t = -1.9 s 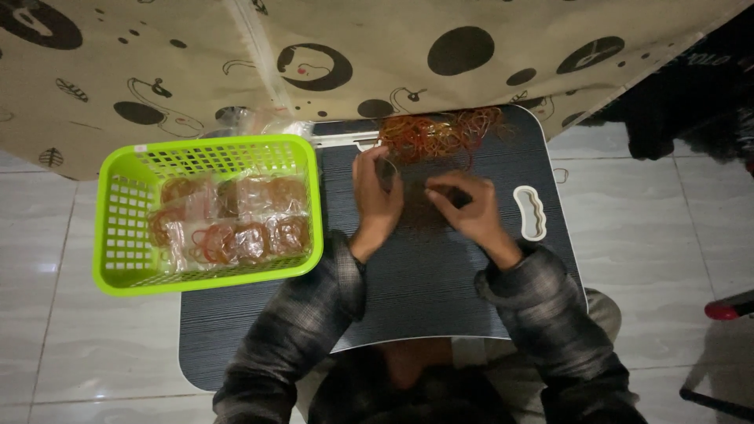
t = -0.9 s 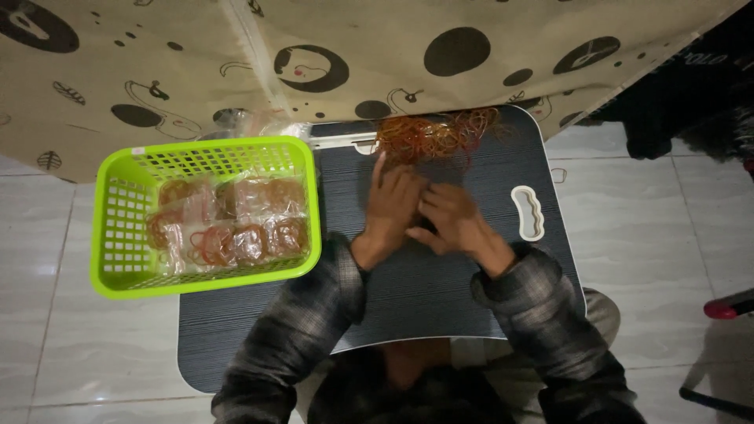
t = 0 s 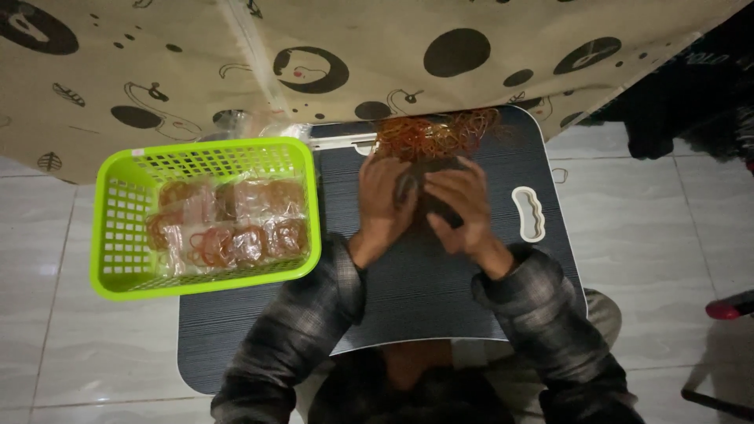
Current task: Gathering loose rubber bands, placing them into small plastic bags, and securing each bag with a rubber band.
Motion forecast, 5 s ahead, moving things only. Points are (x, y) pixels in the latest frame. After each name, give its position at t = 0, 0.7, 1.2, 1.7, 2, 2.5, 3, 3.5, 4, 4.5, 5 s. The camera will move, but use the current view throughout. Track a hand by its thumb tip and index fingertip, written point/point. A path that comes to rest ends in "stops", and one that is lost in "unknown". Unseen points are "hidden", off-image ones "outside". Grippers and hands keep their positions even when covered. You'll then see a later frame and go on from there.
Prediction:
small bunch of rubber bands: (404, 186) (393, 183) (380, 174) (380, 175) (386, 179) (389, 185) (384, 182) (376, 179) stops
left hand: (413, 187)/(411, 167) (406, 180)/(398, 163) (399, 171)/(378, 150) (393, 170)/(379, 148) (397, 177)/(386, 151) (394, 185)/(392, 158) (395, 178)/(385, 158) (389, 173)/(377, 153) (388, 176)/(377, 153) stops
right hand: (428, 216)/(425, 188) (424, 214)/(420, 183) (421, 193)/(424, 187) (431, 185)/(431, 179) (413, 208)/(407, 183) (401, 212)/(393, 198) (427, 189)/(426, 168) (425, 184)/(424, 183) (428, 188)/(424, 189) (413, 213)/(410, 213) (415, 204)/(415, 210)

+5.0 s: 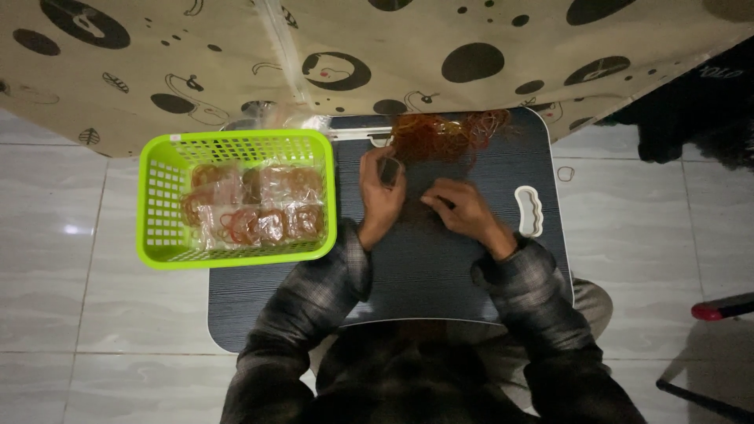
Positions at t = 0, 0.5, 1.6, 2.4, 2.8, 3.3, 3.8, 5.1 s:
small bunch of rubber bands: (389, 171) (394, 173) (416, 183) (396, 172) (397, 173) (397, 171) (406, 176) (412, 178)
left hand: (400, 173)/(391, 149) (403, 170)/(396, 152) (421, 178)/(423, 168) (407, 172)/(398, 148) (407, 174)/(398, 149) (408, 174)/(399, 150) (418, 177)/(412, 156) (419, 180)/(418, 161)
right hand: (424, 196)/(423, 202) (427, 194)/(426, 189) (411, 220)/(411, 188) (440, 170)/(437, 157) (421, 196)/(423, 181) (433, 181)/(432, 176) (420, 208)/(412, 185) (432, 196)/(428, 179)

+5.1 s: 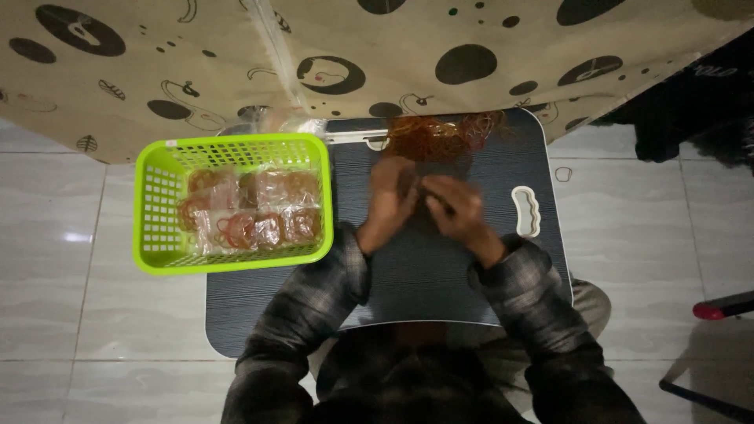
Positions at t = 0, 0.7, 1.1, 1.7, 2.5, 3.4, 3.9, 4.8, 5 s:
small bunch of rubber bands: (408, 183) (393, 177) (392, 177) (395, 176) (397, 176) (405, 183) (411, 187) stops
left hand: (414, 184)/(413, 165) (403, 177)/(397, 156) (404, 176)/(398, 155) (406, 178)/(399, 156) (407, 179)/(401, 156) (415, 181)/(412, 162) (419, 187)/(422, 168) stops
right hand: (427, 200)/(424, 183) (422, 192)/(424, 186) (422, 192)/(423, 194) (424, 188)/(424, 184) (424, 195)/(425, 190) (416, 207)/(410, 188) (408, 216)/(403, 197) stops

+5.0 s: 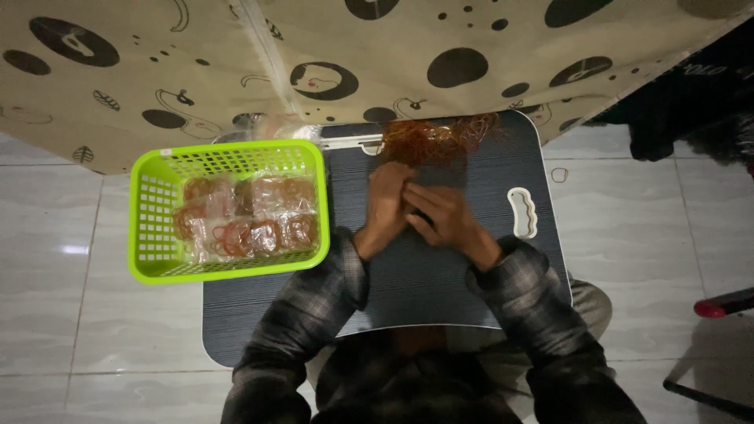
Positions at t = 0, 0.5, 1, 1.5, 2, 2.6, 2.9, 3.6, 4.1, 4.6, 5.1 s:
small bunch of rubber bands: (405, 192) (402, 186) (398, 184) (398, 184) (391, 179) (389, 180) (390, 181) (391, 181) (402, 184) (409, 194) (410, 195)
left hand: (416, 190)/(415, 171) (413, 182)/(411, 167) (407, 180)/(404, 164) (407, 179)/(404, 162) (402, 179)/(394, 157) (401, 181)/(394, 158) (402, 181)/(393, 158) (401, 181)/(394, 159) (410, 185)/(409, 166) (415, 195)/(417, 176) (428, 207)/(432, 191)
right hand: (405, 216)/(399, 195) (428, 200)/(416, 183) (426, 192)/(418, 174) (418, 198)/(415, 177) (422, 191)/(425, 172) (426, 187)/(428, 188) (423, 200)/(423, 198) (434, 181)/(432, 172) (434, 194)/(427, 190) (414, 201)/(408, 199) (425, 190)/(441, 163)

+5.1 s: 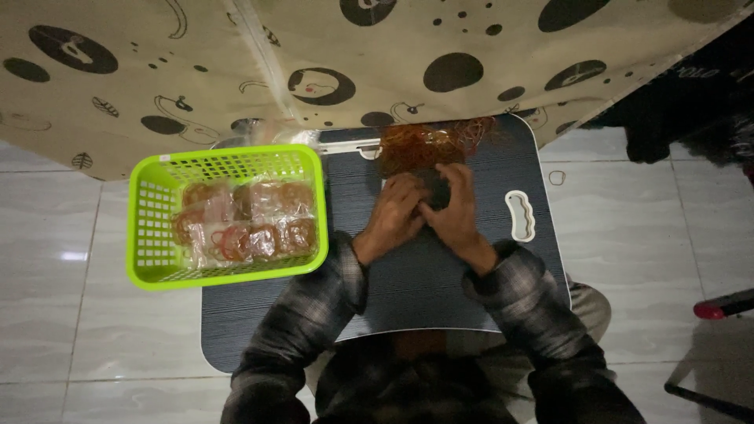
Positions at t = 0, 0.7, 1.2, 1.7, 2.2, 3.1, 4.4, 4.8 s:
small bunch of rubber bands: (408, 198) (409, 198) (409, 200) (410, 198) (406, 199) (407, 199) (384, 184) (384, 183)
left hand: (427, 210)/(430, 195) (415, 199)/(417, 180) (417, 200)/(419, 182) (417, 199)/(420, 182) (411, 196)/(416, 178) (416, 196)/(417, 180) (395, 182)/(390, 163) (396, 184)/(390, 164)
right hand: (423, 193)/(439, 166) (409, 199)/(417, 192) (408, 206)/(405, 199) (409, 200)/(410, 196) (414, 205)/(407, 194) (408, 205)/(414, 198) (410, 218)/(416, 216) (404, 223)/(415, 211)

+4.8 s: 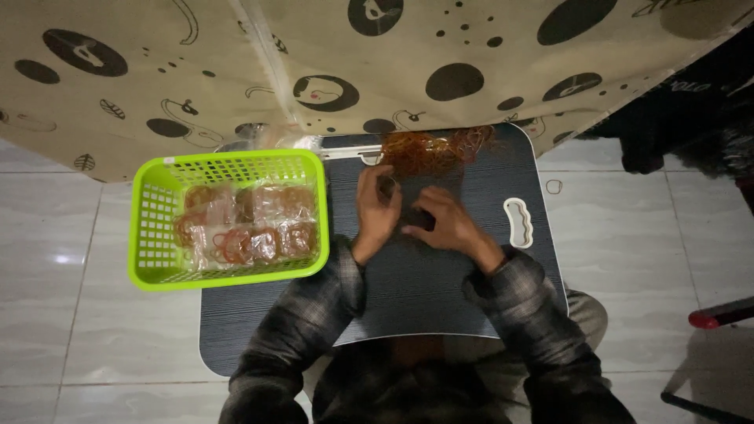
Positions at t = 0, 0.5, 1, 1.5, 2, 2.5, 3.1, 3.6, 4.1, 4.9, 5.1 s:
small bunch of rubber bands: (385, 188) (385, 189) (385, 189) (392, 191) (406, 201) hidden hidden hidden (390, 191) (381, 188) (379, 188)
left hand: (397, 190)/(391, 170) (395, 188)/(391, 168) (395, 189)/(390, 168) (401, 188)/(399, 172) (415, 200)/(416, 181) (413, 207)/(420, 188) (419, 211)/(424, 190) (416, 208)/(418, 181) (402, 186)/(399, 172) (391, 187)/(387, 168) (391, 188)/(384, 167)
right hand: (405, 228)/(415, 216) (408, 228)/(413, 219) (409, 220)/(410, 220) (422, 202)/(420, 197) (420, 206)/(413, 201) (415, 212)/(408, 203) (408, 228)/(412, 226) (400, 235)/(401, 223) (410, 213)/(414, 197) (401, 230)/(413, 224) (409, 227)/(418, 221)

